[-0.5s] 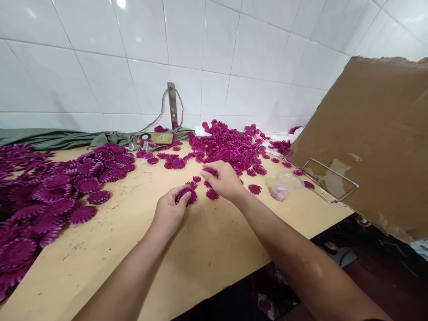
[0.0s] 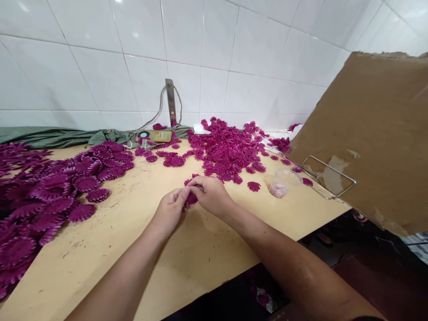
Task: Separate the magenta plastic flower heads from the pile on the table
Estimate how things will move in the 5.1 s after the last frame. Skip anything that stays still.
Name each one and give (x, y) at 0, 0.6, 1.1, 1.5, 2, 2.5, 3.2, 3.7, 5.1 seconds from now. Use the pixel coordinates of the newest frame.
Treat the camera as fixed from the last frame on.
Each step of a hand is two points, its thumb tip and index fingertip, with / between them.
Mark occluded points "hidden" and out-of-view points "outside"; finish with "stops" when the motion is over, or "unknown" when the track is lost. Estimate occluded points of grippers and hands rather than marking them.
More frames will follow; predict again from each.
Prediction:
stack of magenta plastic flower heads: (191, 197) (192, 199) (198, 203) (190, 199) (187, 186) (192, 192) (201, 196) (198, 199) (200, 196)
magenta plastic flower head: hidden hidden hidden hidden hidden hidden (220, 169) (199, 189) hidden
left hand: (198, 186)/(195, 198) (199, 190)/(193, 205) (205, 200)/(201, 203) (194, 187)/(190, 200) (189, 193)/(190, 194) (193, 187)/(191, 198) (208, 194)/(199, 201) (203, 189)/(200, 201) (206, 196)/(201, 201)
right hand: (189, 191)/(185, 194) (184, 198)/(186, 197) (217, 164)/(212, 164) (188, 197)/(186, 195) (197, 175)/(194, 177) (196, 183)/(194, 180) (221, 171)/(213, 165) (193, 197)/(191, 191) (221, 171)/(220, 167)

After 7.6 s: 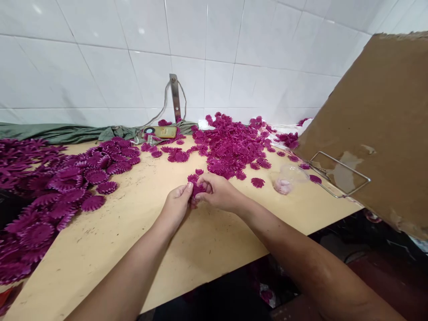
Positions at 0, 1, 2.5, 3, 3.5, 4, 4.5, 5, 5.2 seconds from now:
magenta plastic flower head: hidden hidden hidden hidden hidden (231, 167) (221, 170) (200, 183) hidden
left hand: (200, 183)/(199, 195) (206, 188)/(204, 182) (204, 193)/(204, 197) (201, 191)/(202, 198) (198, 185)/(192, 203) (201, 187)/(194, 200) (201, 186)/(196, 188) (199, 183)/(192, 199) (191, 179)/(195, 197)
right hand: (197, 199)/(199, 193) (201, 177)/(204, 173) (203, 185)/(209, 186) (200, 181)/(202, 190) (190, 202)/(196, 202) (225, 164)/(226, 167) (217, 168)/(222, 175) (190, 186)/(193, 181) (189, 195)/(188, 190)

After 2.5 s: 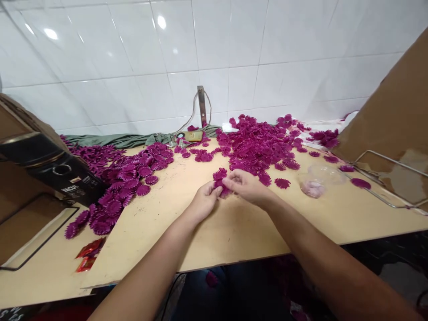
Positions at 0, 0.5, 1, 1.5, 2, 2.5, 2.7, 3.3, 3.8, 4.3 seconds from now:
stack of magenta plastic flower heads: (222, 187) (221, 183) (215, 188) (214, 189) (216, 180) (212, 187) (215, 187) (225, 188) (220, 189) hidden
magenta plastic flower head: hidden hidden hidden (251, 165) (241, 168) (221, 178) hidden hidden hidden hidden
left hand: (225, 187)/(224, 191) (223, 187)/(223, 192) (219, 180)/(214, 195) (221, 181)/(215, 192) (221, 179)/(218, 183) (221, 178)/(214, 192) (213, 174)/(217, 191) (229, 188)/(223, 192) (224, 189)/(221, 193) (195, 203)/(203, 198)
right hand: (224, 180)/(230, 182) (222, 178)/(223, 185) (212, 194)/(218, 195) (246, 163)/(245, 165) (237, 166)/(242, 173) (213, 181)/(216, 177) (212, 189)/(211, 185) (243, 172)/(242, 161) (221, 193)/(223, 188) (217, 197)/(216, 188)

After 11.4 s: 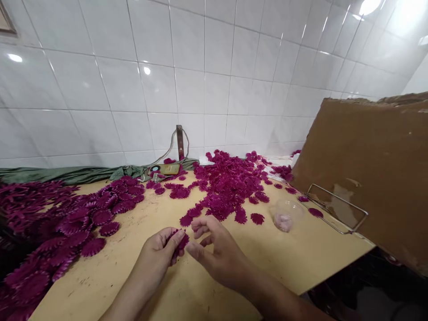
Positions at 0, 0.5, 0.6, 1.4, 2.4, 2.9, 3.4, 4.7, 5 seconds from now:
stack of magenta plastic flower heads: (180, 243) (182, 235) (178, 240) (181, 237) (180, 248) (188, 240) (189, 244) (200, 229) (199, 234)
left hand: (194, 229)/(182, 248) (189, 233)/(184, 247) (186, 231)/(179, 249) (184, 238)/(185, 243) (180, 245)/(173, 263) (193, 243)/(191, 248) (200, 231)/(190, 252) (201, 217)/(194, 226) (207, 224)/(204, 233)
right hand: (185, 250)/(189, 231) (188, 239)/(178, 224) (181, 243)/(171, 239) (217, 197)/(211, 188) (211, 209)/(209, 214) (185, 239)/(187, 237) (189, 246)/(195, 242) (203, 208)/(205, 210) (216, 215)/(218, 212)

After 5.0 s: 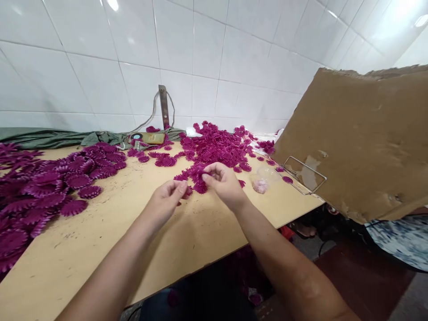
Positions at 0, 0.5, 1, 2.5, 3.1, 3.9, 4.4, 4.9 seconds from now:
stack of magenta plastic flower heads: (185, 192) (186, 195) (191, 192) (188, 197) (188, 197) (183, 200) (183, 190) (208, 178)
left hand: (193, 182)/(190, 192) (196, 188)/(187, 201) (191, 188)/(192, 196) (194, 199)/(189, 203) (192, 194)/(183, 209) (187, 189)/(180, 208) (187, 197)/(179, 205) (174, 187)/(173, 185)
right hand: (202, 177)/(204, 174) (184, 191)/(187, 186) (182, 198)/(183, 191) (194, 183)/(194, 180) (194, 189)/(194, 189) (177, 204)/(181, 206) (193, 181)/(194, 190) (200, 182)/(203, 175)

